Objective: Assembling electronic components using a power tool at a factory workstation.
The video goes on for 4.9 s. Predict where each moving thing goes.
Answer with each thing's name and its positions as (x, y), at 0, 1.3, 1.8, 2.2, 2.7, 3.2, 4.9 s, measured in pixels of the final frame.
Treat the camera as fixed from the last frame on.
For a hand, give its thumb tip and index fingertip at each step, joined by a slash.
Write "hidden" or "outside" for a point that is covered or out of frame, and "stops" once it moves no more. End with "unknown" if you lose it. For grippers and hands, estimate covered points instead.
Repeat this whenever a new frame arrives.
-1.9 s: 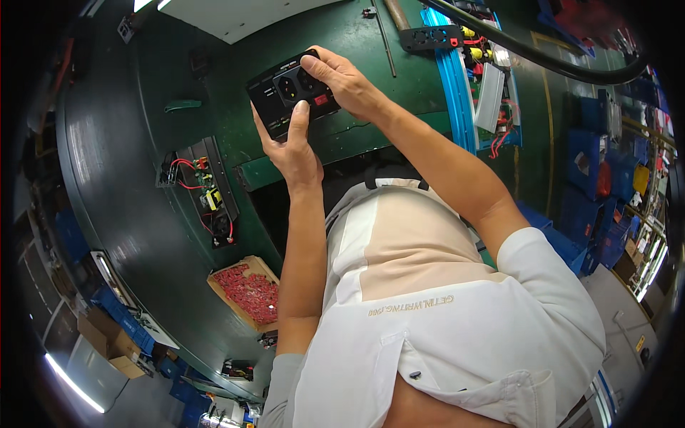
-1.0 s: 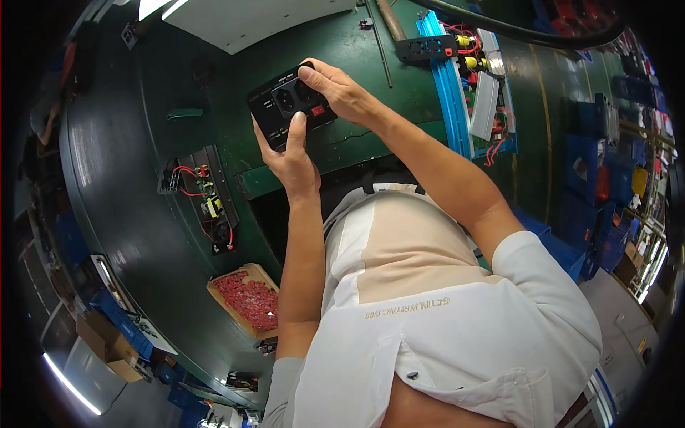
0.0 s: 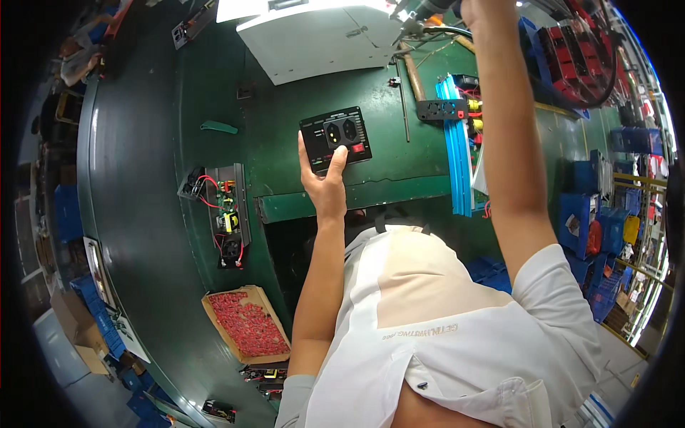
black power inverter with socket panel: (335, 139) (332, 140) (331, 139) (332, 139) (334, 140) (338, 140) (337, 154)
black and red power screwdriver: (437, 7) (473, 90) (465, 105) (459, 107) (454, 113) (452, 130) (298, 143)
left hand: (343, 149)/(309, 130) (340, 150)/(306, 131) (339, 151)/(305, 133) (339, 150)/(304, 133) (340, 149)/(305, 132) (343, 149)/(305, 131) (331, 164)/(316, 153)
right hand: outside (469, 13)/(473, 15) (449, 36)/(467, 29) (441, 40)/(459, 34) (436, 47)/(449, 40) (433, 97)/(430, 80) (273, 33)/(284, 34)

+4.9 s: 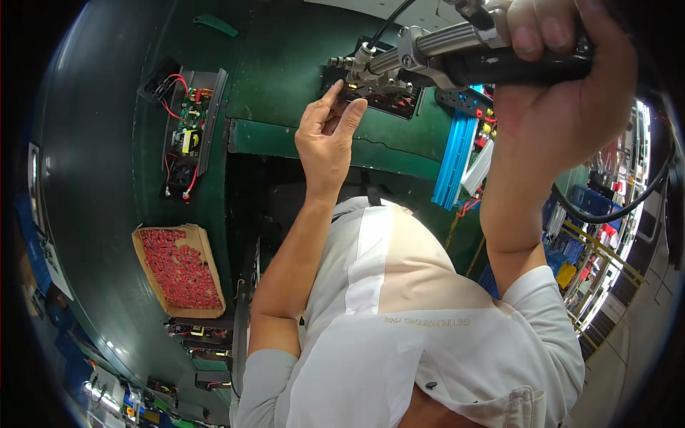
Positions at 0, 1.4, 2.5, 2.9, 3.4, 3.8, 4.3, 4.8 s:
black power inverter with socket panel: (372, 94) (382, 94) (372, 89) (370, 93) (376, 117) (323, 124) (73, 298) (108, 301)
black and red power screwdriver: (514, 62) (517, 61) (457, 32) (537, 42) (567, 66) (550, 16) stops
left hand: (365, 103)/(343, 83) (362, 97)/(345, 80) (397, 97)/(390, 114) (387, 111)/(379, 110) (305, 136)/(332, 144) (318, 149)/(318, 110) (118, 227)/(106, 215) (117, 272)/(131, 283)

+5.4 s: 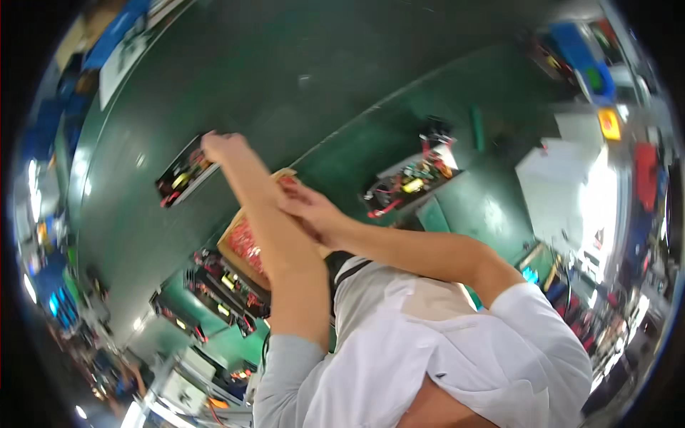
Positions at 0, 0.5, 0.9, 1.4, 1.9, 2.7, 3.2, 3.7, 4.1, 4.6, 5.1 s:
black power inverter with socket panel: (188, 171) (175, 262) stops
black power inverter with fan panel and red terminal: (413, 180) (413, 180) (413, 180) (413, 180) (413, 180) (419, 169) (453, 193) (490, 196) (489, 191) (498, 227) (497, 225)
left hand: (209, 129)/(213, 128) (324, 75)/(319, 67) (376, 161)/(370, 144) (412, 222)/(413, 221) (365, 199)/(384, 192) (397, 186)/(403, 187) (430, 200)/(426, 193) (489, 189)/(478, 179) (485, 171)/(478, 168) (485, 215)/(478, 210) (483, 218)/(475, 211)
right hand: (282, 201)/(277, 191) (328, 292)/(311, 307) (453, 244)/(445, 242) (421, 201)/(423, 187) (356, 253)/(369, 241) (389, 168)/(389, 164) (471, 200)/(472, 182) (445, 246)/(422, 244) (411, 272)/(374, 299) (482, 253)/(452, 245) (520, 260)/(546, 245)

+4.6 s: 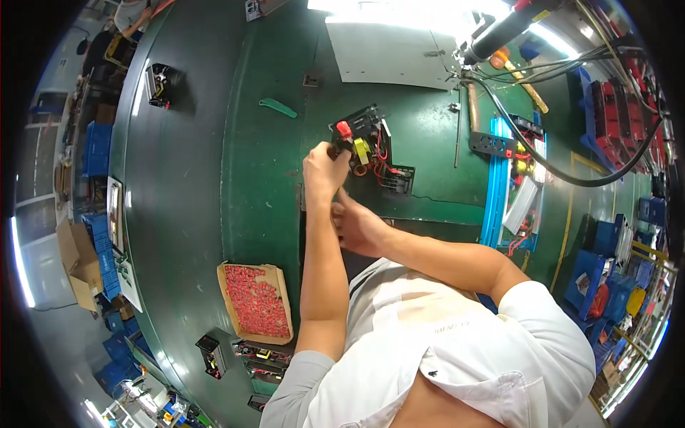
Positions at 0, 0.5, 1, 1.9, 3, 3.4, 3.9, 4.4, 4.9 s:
black power inverter with fan panel and red terminal: (362, 144) (350, 147) (359, 155) (389, 183) (383, 139) (384, 147) (377, 151) (382, 162) (381, 138)
left hand: (341, 152)/(334, 156) (333, 158)/(327, 161) (339, 169)/(333, 169) (373, 191)/(354, 160) (374, 139)/(357, 108) (375, 149)/(355, 118) (368, 162)/(354, 126) (367, 142)/(367, 129) (338, 139)/(345, 135)
right hand: (343, 189)/(311, 212) (383, 148)/(393, 99) (399, 190)/(409, 175) (411, 209)/(387, 163) (382, 131)/(378, 111) (401, 163)/(380, 135) (395, 167)/(369, 133) (400, 179)/(378, 140) (396, 149)/(376, 119)

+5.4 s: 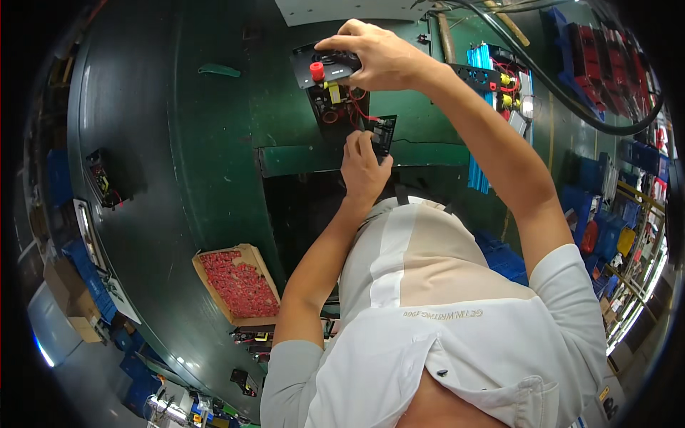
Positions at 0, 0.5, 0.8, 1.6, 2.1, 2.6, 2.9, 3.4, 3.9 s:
black power inverter with fan panel and red terminal: (334, 80) (351, 141) (349, 132) (348, 127) (346, 125) (342, 84) (331, 52) (334, 73) (328, 74)
left hand: (387, 155)/(371, 133) (337, 175)/(331, 156) (320, 126)/(297, 99) (336, 99)/(327, 94) (334, 98)/(331, 97) (285, 82)/(291, 72) (334, 81)/(326, 70) (382, 49)/(366, 39) (379, 47)/(367, 40)
right hand: (346, 78)/(319, 47) (370, 161)/(338, 116) (373, 158)/(340, 111) (368, 154)/(344, 101) (368, 147)/(342, 97) (356, 94)/(339, 55) (331, 34)/(331, 27) (322, 32)/(327, 29) (332, 50)/(328, 29)

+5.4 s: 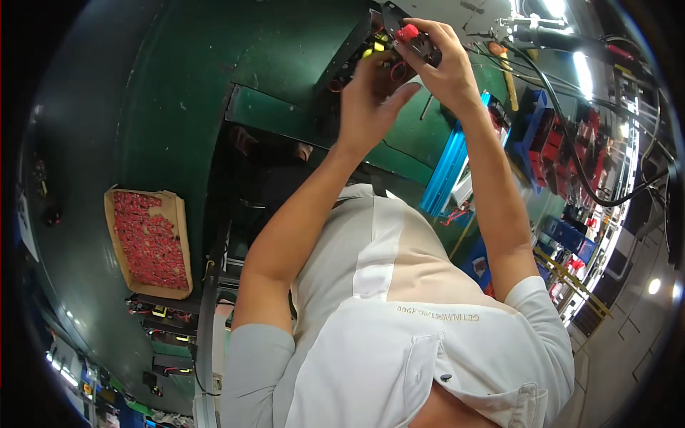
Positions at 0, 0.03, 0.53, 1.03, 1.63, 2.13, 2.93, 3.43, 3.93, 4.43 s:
black power inverter with fan panel and red terminal: (372, 51) (375, 50) (378, 54) (369, 84) (355, 102) (370, 91) (363, 85) (366, 112) (368, 112) (369, 106)
left hand: (411, 78)/(395, 54) (403, 78)/(384, 51) (395, 69)/(378, 49) (360, 116)/(362, 103) (332, 59)/(334, 48) (358, 59)/(357, 46) (336, 153)/(342, 141) (368, 87)/(352, 62) (365, 80)/(359, 74) (365, 74)/(361, 69)
right hand: (402, 44)/(408, 20) (402, 44)/(408, 20) (402, 62)/(405, 24) (388, 116)/(388, 62) (368, 131)/(373, 74) (378, 114)/(383, 67) (381, 117)/(388, 66) (373, 146)/(382, 93) (371, 144)/(382, 89) (370, 135)/(383, 80)

